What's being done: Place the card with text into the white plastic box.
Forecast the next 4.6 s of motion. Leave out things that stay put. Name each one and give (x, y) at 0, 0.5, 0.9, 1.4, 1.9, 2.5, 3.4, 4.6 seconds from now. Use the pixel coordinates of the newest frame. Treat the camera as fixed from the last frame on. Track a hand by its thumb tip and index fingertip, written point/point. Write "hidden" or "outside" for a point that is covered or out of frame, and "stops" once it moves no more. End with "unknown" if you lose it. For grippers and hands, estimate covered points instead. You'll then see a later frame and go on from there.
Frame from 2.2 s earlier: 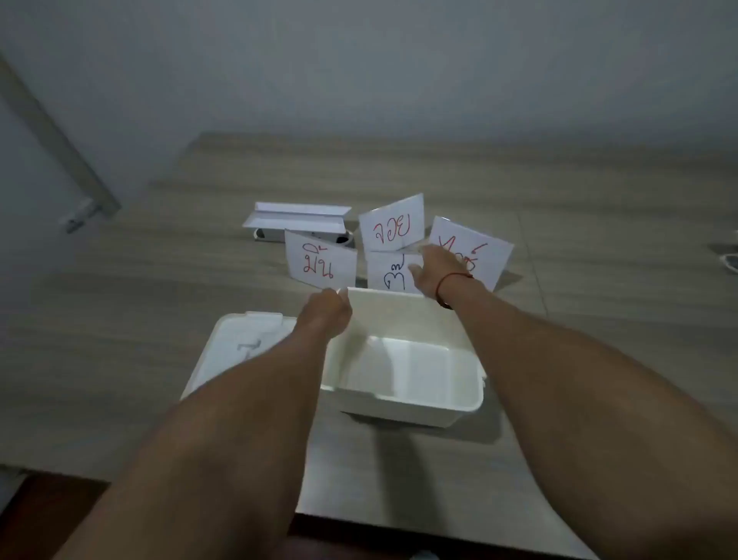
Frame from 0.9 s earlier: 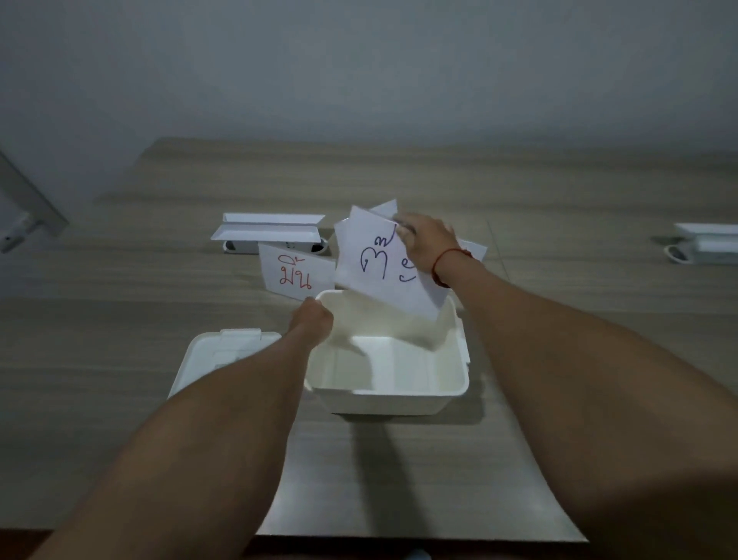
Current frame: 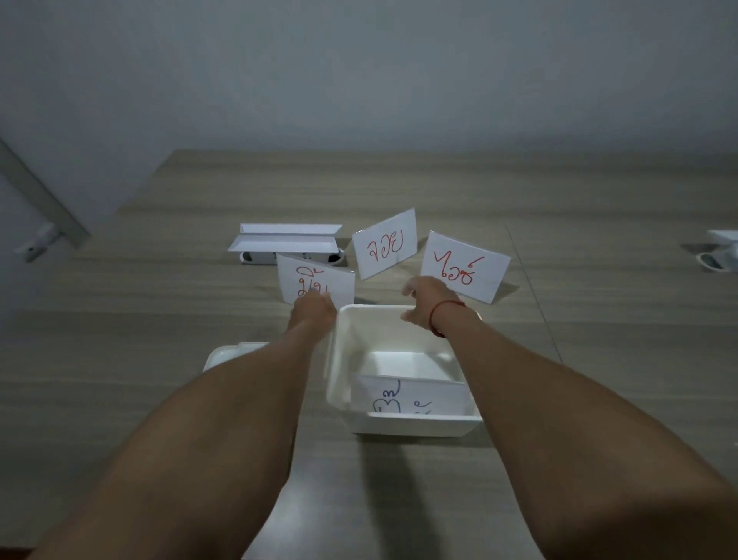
white card with red text มิ้น: (317, 282) (317, 291) (327, 277) (397, 287) (420, 373) (405, 365) (405, 365) hidden
white card with red text ไอซ์: (465, 267) (465, 267) (465, 267) (465, 267) (465, 267) (465, 267) (447, 254) (416, 329)
white plastic box: (404, 371) (401, 364) (402, 363) (416, 378) (413, 379) (416, 350) (422, 302) (420, 301)
left hand: (322, 291)/(318, 301) (312, 276)/(317, 270) (324, 261)/(330, 249) (398, 247)/(398, 256) (414, 367)/(403, 383) (348, 328)/(338, 326) (359, 265)/(349, 278) (353, 264)/(347, 278)
right hand: (403, 316)/(406, 295) (396, 335)/(404, 315) (400, 331)/(409, 310) (479, 347)/(486, 332) (487, 367)/(494, 350) (485, 331)/(488, 318) (472, 256)/(472, 254) (419, 318)/(422, 325)

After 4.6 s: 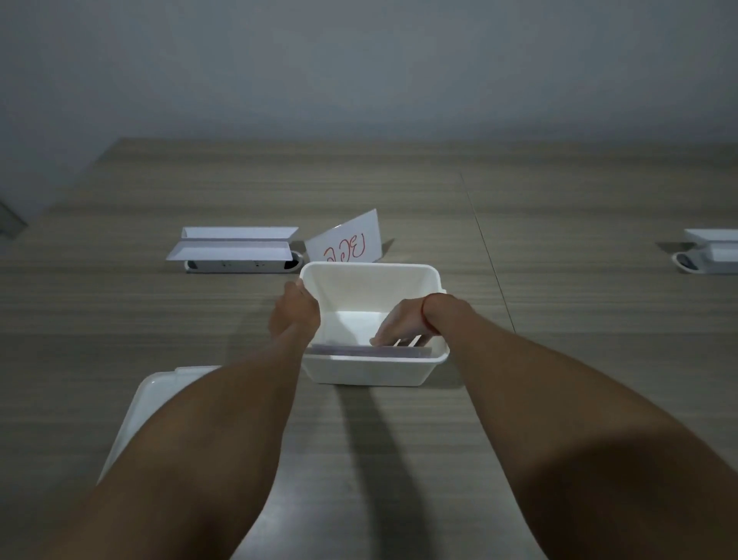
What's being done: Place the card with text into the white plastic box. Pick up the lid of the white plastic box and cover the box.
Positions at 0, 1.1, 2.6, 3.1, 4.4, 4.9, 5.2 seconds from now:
white card with red text ไอซ์: (371, 351) (354, 345) hidden hidden hidden hidden hidden
white card with red text จอย: (346, 244) (333, 251) (341, 339) (305, 352) stops
white plastic box: (372, 323) (345, 305) (350, 318) (340, 346) stops
white plastic box lid: (152, 404) (152, 404) (152, 404) (152, 404) (171, 367) (161, 208) (217, 263)
left hand: (300, 279)/(296, 293) (280, 268)/(278, 289) (272, 302)/(274, 306) (177, 317)/(174, 333) (104, 382)/(89, 375) (35, 262)/(84, 251) (120, 331)/(167, 272)
right hand: (371, 343)/(376, 349) (350, 234)/(345, 227) (342, 326)/(337, 332) (259, 305)/(269, 287) (174, 321)/(211, 342) (120, 112)/(138, 174) (224, 254)/(261, 249)

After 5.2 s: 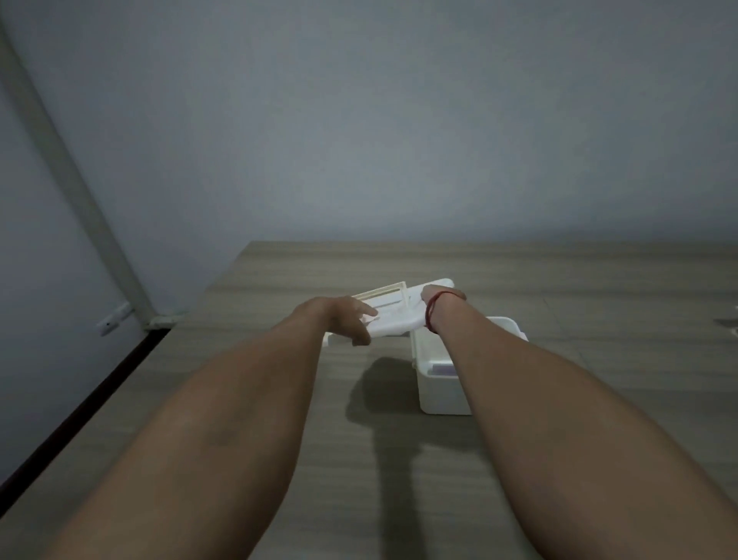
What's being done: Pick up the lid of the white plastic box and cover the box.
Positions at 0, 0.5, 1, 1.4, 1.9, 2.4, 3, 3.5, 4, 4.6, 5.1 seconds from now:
white plastic box lid: (392, 311) (458, 320) (472, 331) (471, 341) (467, 347) (467, 350) (468, 349) (469, 348) (469, 348) (463, 332) (463, 323)
left hand: (359, 342)/(372, 312) (406, 314)/(388, 310) (425, 320)/(402, 332) (424, 334)/(407, 344) (419, 335)/(402, 344) (420, 331)/(402, 346) (421, 331)/(405, 343) (418, 330)/(412, 345) (441, 341)/(410, 339) (435, 325)/(404, 320) (442, 332)/(417, 319)
right hand: (422, 297)/(433, 298) (491, 296)/(505, 314) (523, 305)/(531, 312) (518, 317)/(526, 325) (514, 326)/(520, 332) (513, 330)/(524, 351) (517, 330)/(533, 351) (522, 333)/(525, 346) (498, 341)/(525, 342) (493, 324)/(516, 328) (496, 330)/(512, 322)

